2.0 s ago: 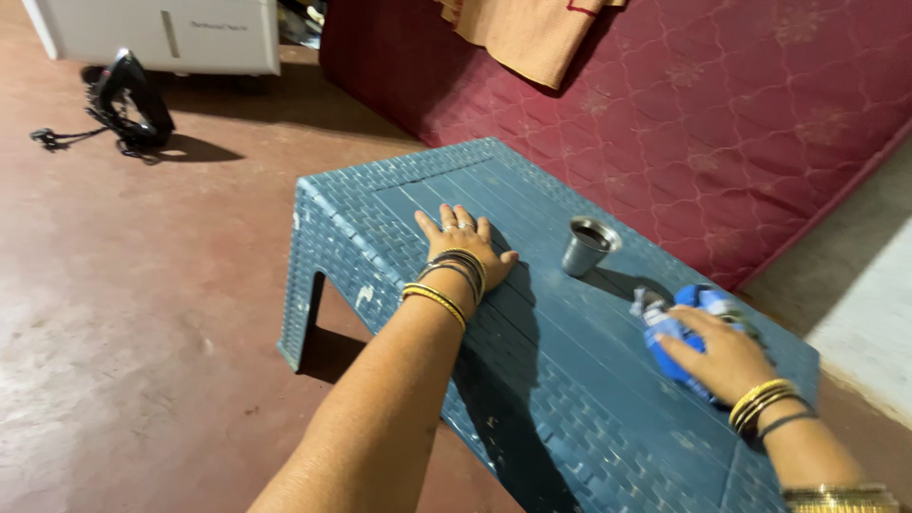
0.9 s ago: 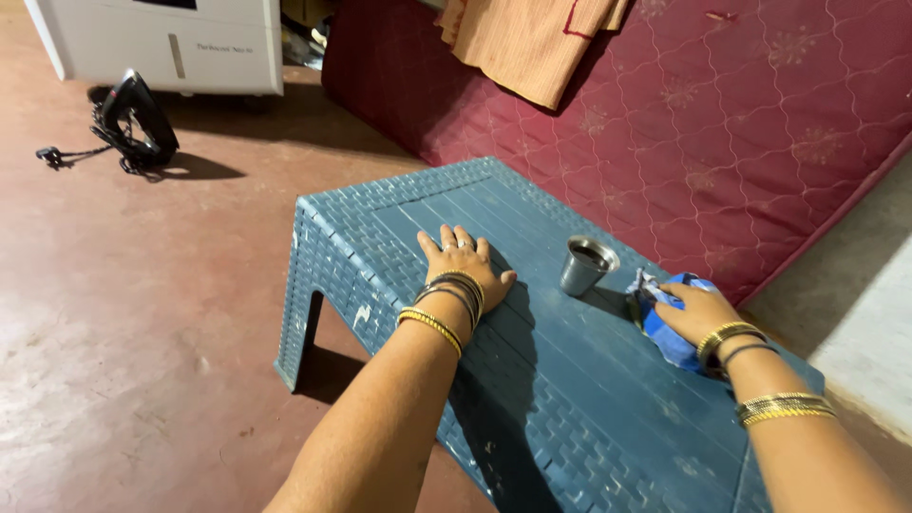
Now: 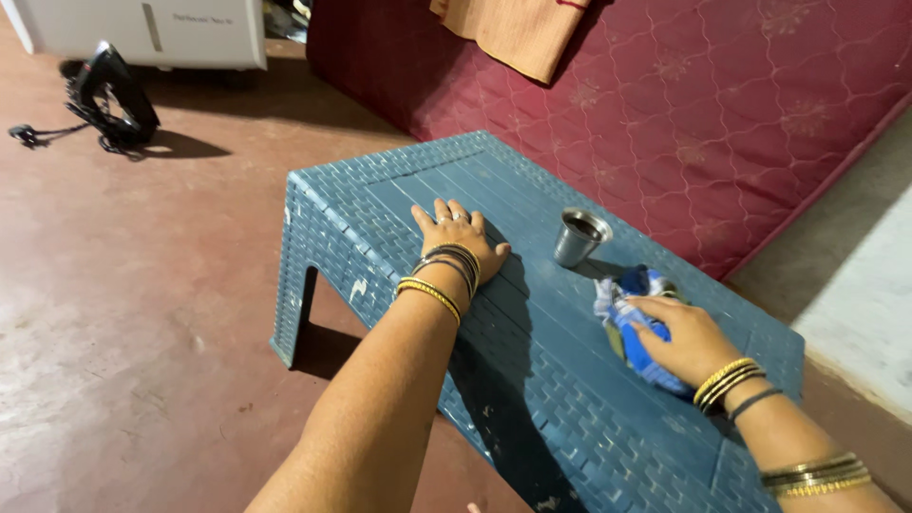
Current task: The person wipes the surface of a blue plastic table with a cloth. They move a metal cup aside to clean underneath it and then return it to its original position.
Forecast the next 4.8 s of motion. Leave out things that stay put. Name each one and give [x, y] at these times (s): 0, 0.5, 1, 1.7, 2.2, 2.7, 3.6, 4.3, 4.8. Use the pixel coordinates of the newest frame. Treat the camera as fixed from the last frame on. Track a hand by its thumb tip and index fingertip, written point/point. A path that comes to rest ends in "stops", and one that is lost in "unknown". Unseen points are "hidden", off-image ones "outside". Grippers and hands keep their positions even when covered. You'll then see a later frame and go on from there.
blue patterned cloth: [641, 328] [657, 433] [756, 356] [733, 476] [750, 346] [673, 441] [619, 487] [440, 420] [594, 454]
right hand: [634, 325]/[628, 297] [651, 453]/[633, 409] [761, 348]/[765, 324] [733, 468]/[723, 435] [753, 331]/[761, 319] [672, 440]/[666, 412] outside/[606, 484] [446, 468]/[442, 431] [582, 444]/[581, 381]

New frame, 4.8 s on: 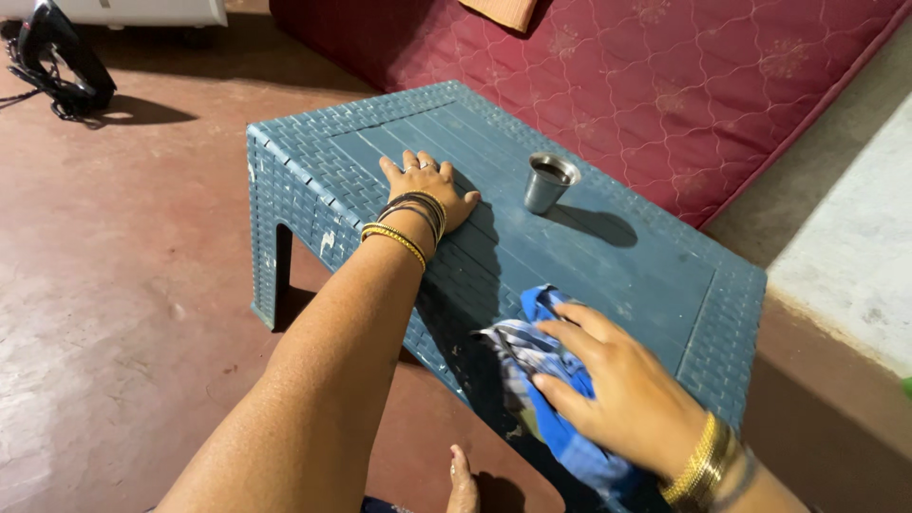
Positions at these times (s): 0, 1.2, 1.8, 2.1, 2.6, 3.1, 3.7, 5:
blue patterned cloth: [556, 385] [643, 243] [666, 368] [713, 344] [723, 287] [676, 429] [713, 291] [551, 394]
right hand: [545, 376]/[545, 320] [647, 225]/[656, 218] [668, 350]/[663, 319] [717, 326]/[717, 305] [730, 273]/[736, 262] [685, 429]/[672, 395] [717, 273]/[723, 260] [551, 405]/[544, 362]

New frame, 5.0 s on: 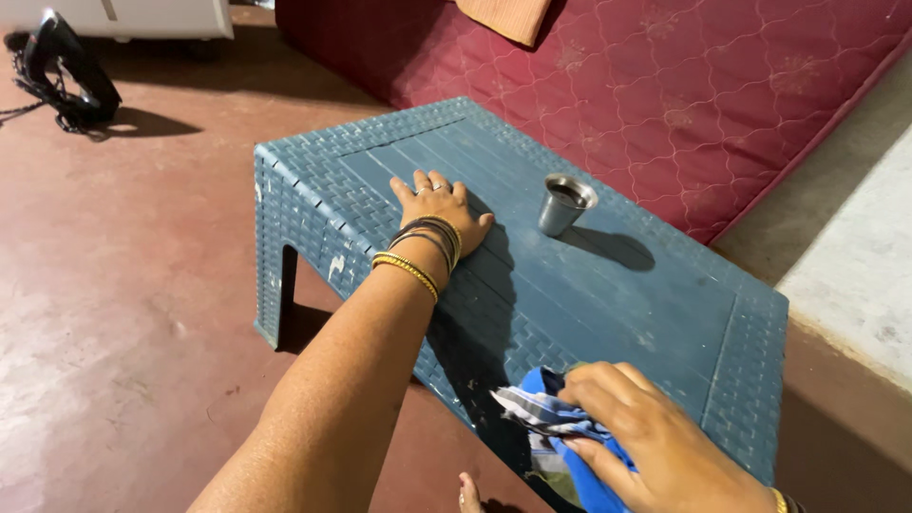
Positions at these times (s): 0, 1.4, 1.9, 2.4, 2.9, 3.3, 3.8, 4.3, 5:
blue patterned cloth: [567, 436] [515, 283] [416, 155] [446, 148] [372, 140] [468, 262] [339, 141] [411, 215] [340, 151]
left hand: [490, 218]/[453, 183] [549, 338]/[547, 280] [460, 180]/[441, 147] [485, 163]/[476, 141] [408, 178]/[394, 147] [487, 316]/[488, 275] [384, 170]/[361, 156] [424, 258]/[426, 225] [388, 179]/[372, 159]
right hand: [567, 448]/[559, 400] [608, 226]/[581, 246] [594, 238]/[576, 253] [589, 240]/[572, 255] [584, 239]/[567, 253] stops

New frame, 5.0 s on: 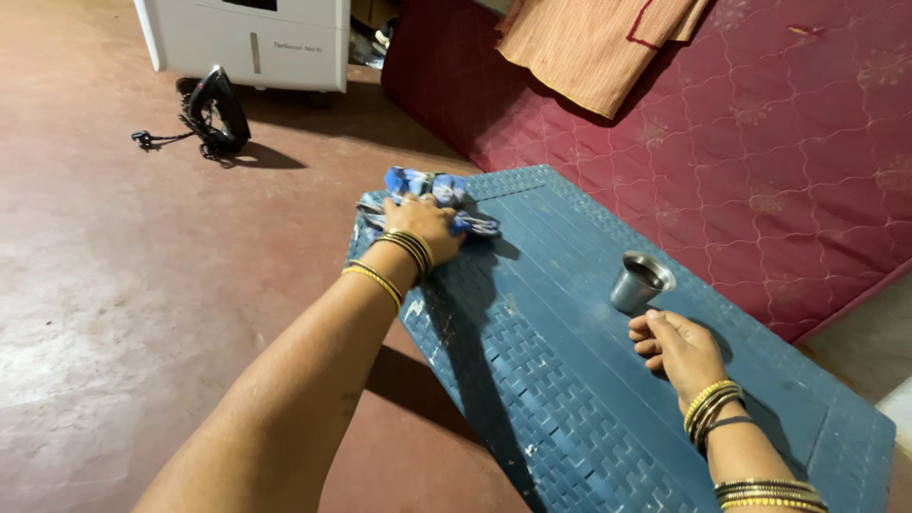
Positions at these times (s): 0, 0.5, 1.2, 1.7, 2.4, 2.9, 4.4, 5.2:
blue patterned cloth: [425, 205] [582, 402] [370, 190] [443, 312] [412, 201] [517, 297] [558, 371] [591, 382]
left hand: [465, 235]/[451, 214] [612, 479]/[621, 422] [396, 215]/[374, 193] [475, 365]/[456, 314] [447, 223]/[436, 202] [549, 344]/[537, 317] [518, 240]/[494, 232] [520, 265]/[492, 235]
right hand: [651, 311]/[632, 326] [654, 317]/[633, 328] [661, 315]/[641, 328] [662, 312]/[644, 325] [654, 317]/[639, 329] [644, 311]/[630, 324] [553, 389]/[560, 349] [579, 375]/[598, 337]

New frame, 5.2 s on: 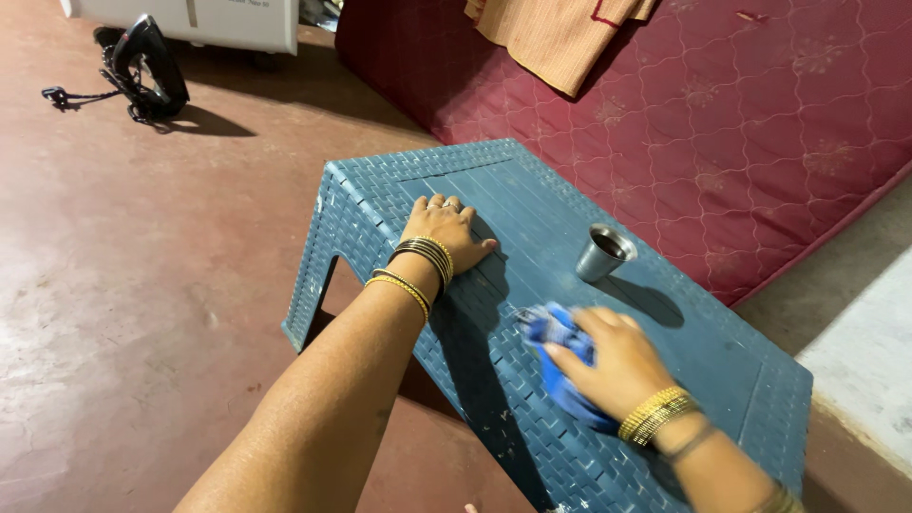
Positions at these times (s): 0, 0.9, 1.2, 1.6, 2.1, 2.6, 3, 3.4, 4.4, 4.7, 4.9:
blue patterned cloth: [564, 359] [674, 365] [575, 388] [582, 399] [667, 369] [637, 413] [711, 358] [680, 386] [660, 297] [657, 284] [679, 308]
right hand: [554, 352]/[571, 316] [665, 353]/[681, 331] [561, 385]/[573, 340] [579, 403]/[574, 361] [663, 361]/[678, 334] [639, 422]/[637, 373] [703, 347]/[723, 330] [677, 381]/[689, 352] [660, 286]/[676, 270] [658, 276]/[672, 263] [680, 295]/[694, 283]

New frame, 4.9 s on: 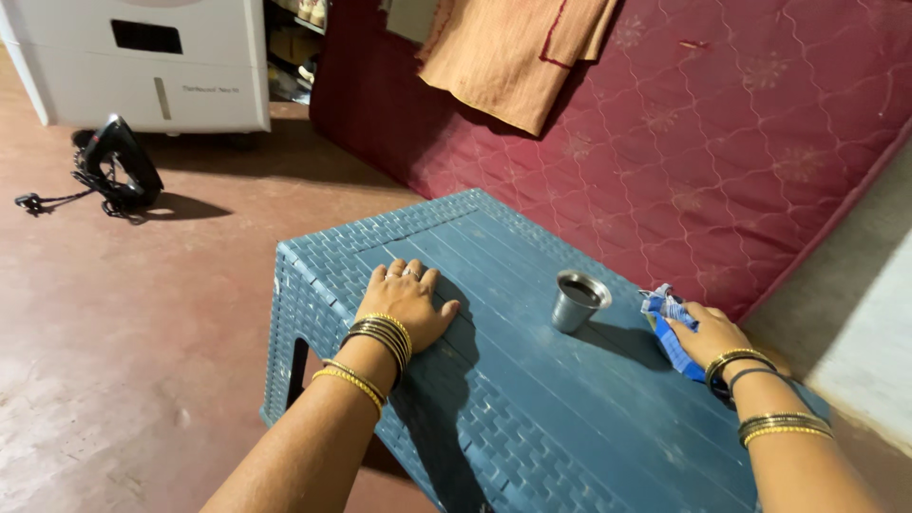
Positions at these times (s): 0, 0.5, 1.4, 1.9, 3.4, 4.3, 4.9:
blue patterned cloth: [673, 331] [677, 418] [745, 416] [632, 482] [468, 312] outside [573, 436]
left hand: [456, 304]/[429, 275] [462, 297]/[434, 268] [459, 298]/[433, 273] [464, 298]/[437, 270] [487, 354]/[473, 305] outside/[692, 476] [540, 508]/[557, 413]
right hand: [670, 317]/[683, 302] [678, 415]/[690, 380] [745, 404]/[756, 379] [628, 495]/[624, 430] [487, 380]/[495, 310] outside/[705, 465] [603, 478]/[585, 409]

